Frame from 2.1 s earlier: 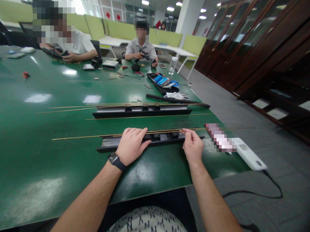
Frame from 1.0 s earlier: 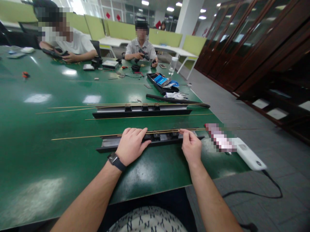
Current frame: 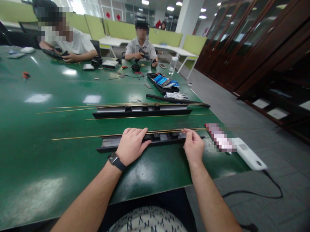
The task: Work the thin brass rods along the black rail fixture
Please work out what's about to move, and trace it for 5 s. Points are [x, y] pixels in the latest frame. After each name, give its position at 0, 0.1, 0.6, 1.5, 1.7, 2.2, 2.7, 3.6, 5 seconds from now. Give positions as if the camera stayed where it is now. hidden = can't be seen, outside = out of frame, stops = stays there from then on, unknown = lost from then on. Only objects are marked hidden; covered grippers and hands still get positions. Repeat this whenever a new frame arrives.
thin brass rod: [175, 131] [175, 131] [175, 131] [175, 131] [176, 130] [176, 130] [176, 130] [169, 131] [162, 132]

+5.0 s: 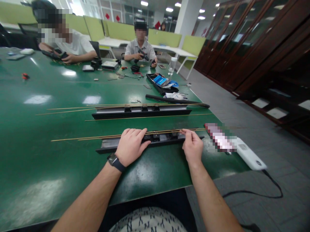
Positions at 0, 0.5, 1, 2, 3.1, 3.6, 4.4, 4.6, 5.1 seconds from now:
thin brass rod: [162, 132] [159, 132] [158, 132] [156, 133] stops

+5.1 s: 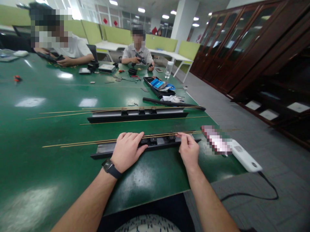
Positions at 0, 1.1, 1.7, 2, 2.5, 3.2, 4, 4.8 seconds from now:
thin brass rod: [151, 136] [150, 136] [147, 136] [147, 137] [145, 137] [142, 137] [139, 138] [135, 138]

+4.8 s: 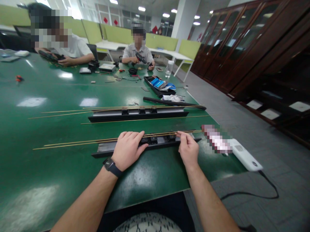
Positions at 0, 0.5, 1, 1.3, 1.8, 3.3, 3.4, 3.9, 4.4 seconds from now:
thin brass rod: [136, 137] [133, 138] [131, 137] [130, 138] [127, 138] [121, 139] [120, 139] stops

